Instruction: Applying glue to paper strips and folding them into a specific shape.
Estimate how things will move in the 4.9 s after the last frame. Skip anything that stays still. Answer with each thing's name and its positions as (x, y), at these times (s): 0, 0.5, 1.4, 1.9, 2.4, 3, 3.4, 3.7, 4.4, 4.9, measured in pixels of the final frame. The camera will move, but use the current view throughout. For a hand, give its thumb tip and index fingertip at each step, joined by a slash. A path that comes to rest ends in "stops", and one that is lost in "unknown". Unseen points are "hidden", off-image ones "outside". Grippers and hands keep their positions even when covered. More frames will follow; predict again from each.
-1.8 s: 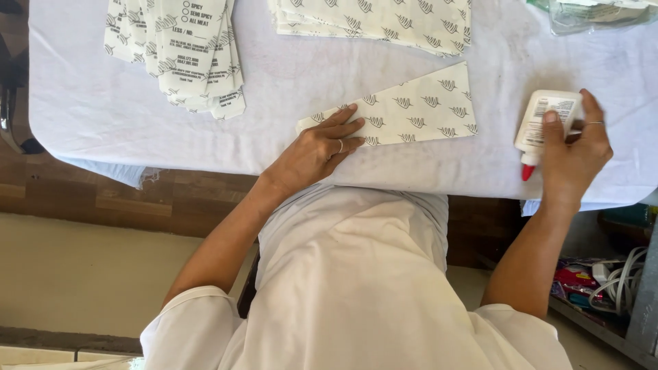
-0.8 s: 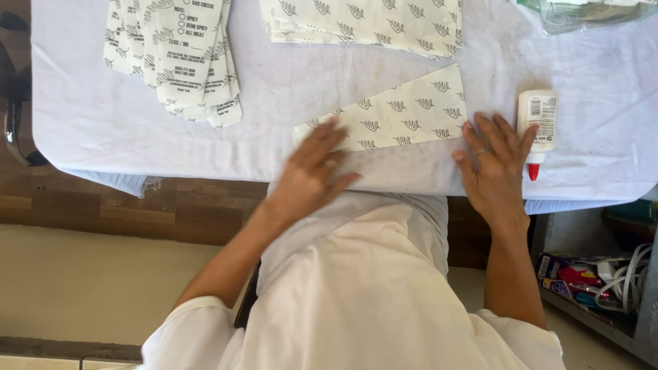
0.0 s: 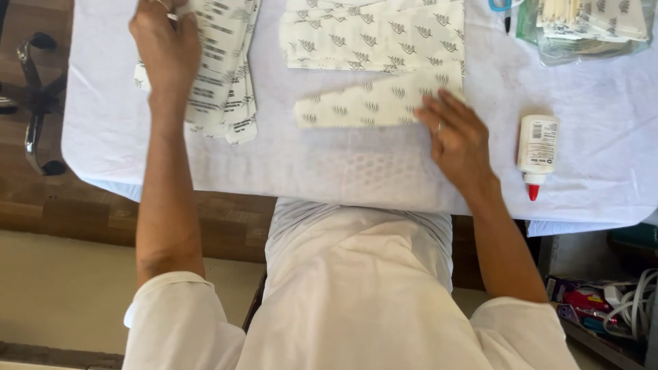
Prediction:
white glue bottle with red tip: (538, 149) (534, 152) (475, 147) (524, 150) (396, 147) (468, 126) (531, 138) (530, 145) stops
printed tapered paper sleeve: (386, 102) (396, 130) (401, 131) (400, 132) (389, 125) (387, 132) (393, 131) (393, 132) (384, 171) (229, 60)
printed tapered paper sleeve: (375, 39) (375, 39) (375, 39) (375, 39) (375, 39) (375, 39) (375, 39) (375, 39) (380, 39) (394, 115)
left hand: (187, 23)/(190, 12) (367, 156)/(370, 137) (355, 128)/(354, 129) (358, 124)/(355, 129) (355, 118)/(351, 127) (351, 153)/(362, 142) (352, 162)/(367, 159) (346, 169)/(364, 159) (372, 200)/(385, 179) (203, 49)/(204, 36)
right hand: (440, 117)/(418, 110) (524, 161)/(571, 140) (465, 156)/(490, 146) (512, 155)/(539, 155) (391, 154)/(409, 146) (465, 128)/(487, 116) (481, 139)/(490, 119) (398, 183)/(409, 141) (424, 86)/(426, 57) (445, 135)/(418, 130)

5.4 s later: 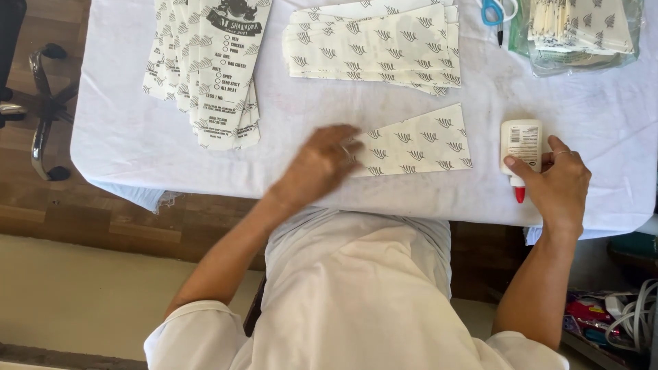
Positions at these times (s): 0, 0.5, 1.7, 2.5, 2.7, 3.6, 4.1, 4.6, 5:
white glue bottle with red tip: (520, 152) (526, 160) (499, 162) (402, 148) (524, 145) (525, 155) stops
printed tapered paper sleeve: (403, 146) (396, 145) (400, 147) (386, 140) (397, 145) (391, 146) (389, 155) (284, 92) (237, 67)
printed tapered paper sleeve: (374, 47) (374, 47) (374, 47) (374, 47) (374, 47) (374, 47) (374, 47) (381, 80) (395, 146)
left hand: (358, 159)/(354, 146) (366, 162)/(360, 163) (359, 143)/(356, 148) (353, 150)/(361, 149) (353, 182)/(366, 170) (322, 198)/(332, 174) (388, 211)/(399, 178) (255, 91)/(262, 86) (236, 78)/(249, 54)
right hand: (510, 161)/(549, 142) (514, 169)/(541, 157) (487, 168)/(513, 162) (398, 156)/(416, 143) (532, 138)/(549, 128) (447, 183)/(472, 149) (436, 101)/(441, 82) (426, 107)/(411, 104) (483, 163)/(488, 150)

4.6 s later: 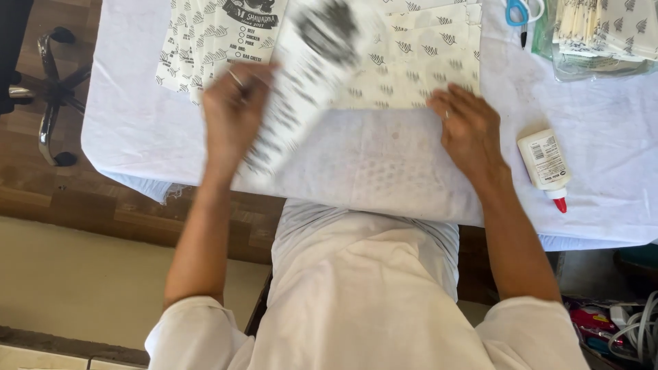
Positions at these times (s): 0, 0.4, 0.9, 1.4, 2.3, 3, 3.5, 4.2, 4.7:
white glue bottle with red tip: (545, 164) (545, 164) (598, 167) (460, 168) (515, 173) (367, 158) (533, 162) (537, 158) (537, 158)
printed tapered paper sleeve: (300, 87) (252, 59) (245, 68) stops
printed tapered paper sleeve: (399, 78) (409, 146) (409, 145) (416, 145) (415, 144) (409, 140) (408, 145) (411, 144) (390, 181)
left hand: (271, 85)/(279, 80) (250, 70)/(264, 46) (383, 163)/(383, 160) (382, 143)/(382, 143) (385, 135)/(380, 141) (382, 127)/(374, 139) (369, 179)/(388, 167) (336, 188)/(344, 163) (387, 196)/(398, 193)
right hand: (445, 108)/(429, 105) (499, 168)/(505, 155) (568, 166)/(590, 162) (438, 178)/(465, 166) (496, 178)/(520, 171) (357, 169)/(375, 159) (530, 160)/(569, 138) (456, 190)/(482, 162) (438, 99)/(431, 69)

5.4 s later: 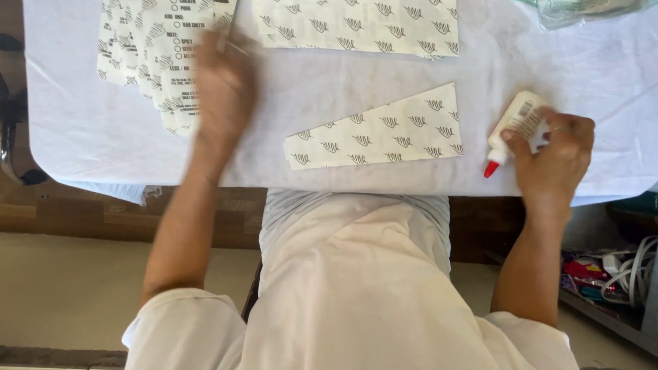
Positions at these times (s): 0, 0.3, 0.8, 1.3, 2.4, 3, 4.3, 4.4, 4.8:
white glue bottle with red tip: (516, 127) (539, 125) (459, 145) (537, 149) (342, 147) (524, 128) (528, 135) stops
printed tapered paper sleeve: (382, 133) (385, 132) (393, 121) (391, 125) (383, 116) (384, 125) (401, 118) (402, 119) (380, 149)
left hand: (238, 59)/(233, 35) (362, 164)/(364, 146) (363, 126)/(364, 123) (360, 111)/(356, 116) (352, 101)/(351, 108) (357, 156)/(371, 149) (389, 183)/(389, 143) (389, 183)/(389, 143) (368, 186)/(369, 170)
right hand: (505, 132)/(536, 112) (525, 130)/(544, 121) (450, 156)/(480, 144) (526, 149)/(555, 155) (345, 156)/(366, 142) (505, 126)/(512, 110) (388, 178)/(403, 135) (389, 187)/(404, 139) (480, 142)/(493, 120)

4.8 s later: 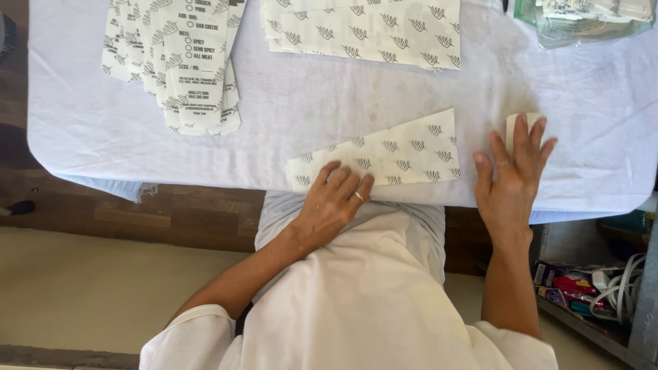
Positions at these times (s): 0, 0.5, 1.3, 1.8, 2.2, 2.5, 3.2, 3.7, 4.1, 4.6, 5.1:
white glue bottle with red tip: (524, 144) (524, 144) (524, 144) (522, 151) (523, 154) (526, 154) (554, 163) (471, 163) (513, 168) (534, 171) (422, 159)
printed tapered paper sleeve: (380, 154) (378, 160) (197, 41) stops
printed tapered paper sleeve: (367, 29) (364, 27) (392, 142) (396, 146) (398, 143) (399, 142) (416, 144) (414, 137) (413, 137) (413, 136) (402, 129)
left hand: (367, 190)/(369, 174) (362, 183)/(382, 176) (192, 34)/(208, 21) (366, 167)/(365, 144) (367, 167)/(364, 147) (367, 165)/(365, 147) (366, 133)/(369, 125) (371, 125)/(373, 121) (369, 124)/(369, 122) (372, 121)/(364, 127) (365, 108)/(362, 120)
right hand: (478, 151)/(492, 131) (409, 70)/(412, 32) (472, 157)/(475, 143) (521, 146)/(541, 139) (521, 148)/(541, 144) (522, 147)/(546, 147) (545, 164)/(573, 155) (458, 168)/(484, 161) (498, 171)/(528, 164) (524, 172)/(548, 172) (415, 163)/(433, 156)

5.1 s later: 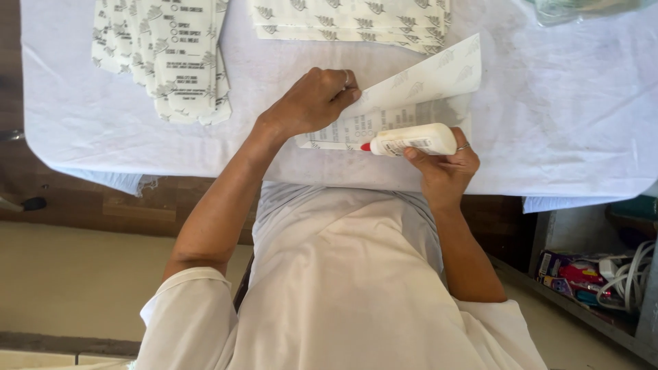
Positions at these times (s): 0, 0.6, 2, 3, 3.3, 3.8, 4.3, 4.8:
white glue bottle with red tip: (413, 142) (374, 128) (539, 134) (539, 134) (539, 140) (464, 135) (516, 132) (502, 132)
printed tapered paper sleeve: (393, 111) (386, 103) (388, 118) (166, 32) stops
printed tapered paper sleeve: (352, 14) (352, 14) (352, 14) (352, 14) (383, 93) (386, 104) stops
left hand: (354, 91)/(352, 104) (351, 98)/(350, 107) (381, 187)/(382, 140) (261, 61)/(260, 38) (346, 124)/(346, 106) (340, 112)/(337, 109) (334, 95)/(330, 99) (333, 95)/(329, 99)
right hand: (407, 147)/(426, 139) (374, 135)/(393, 120) (452, 156)/(460, 132) (480, 116)/(476, 99) (533, 140)/(574, 122) (459, 144)/(492, 132) (505, 135)/(537, 132) (492, 134)/(525, 132)

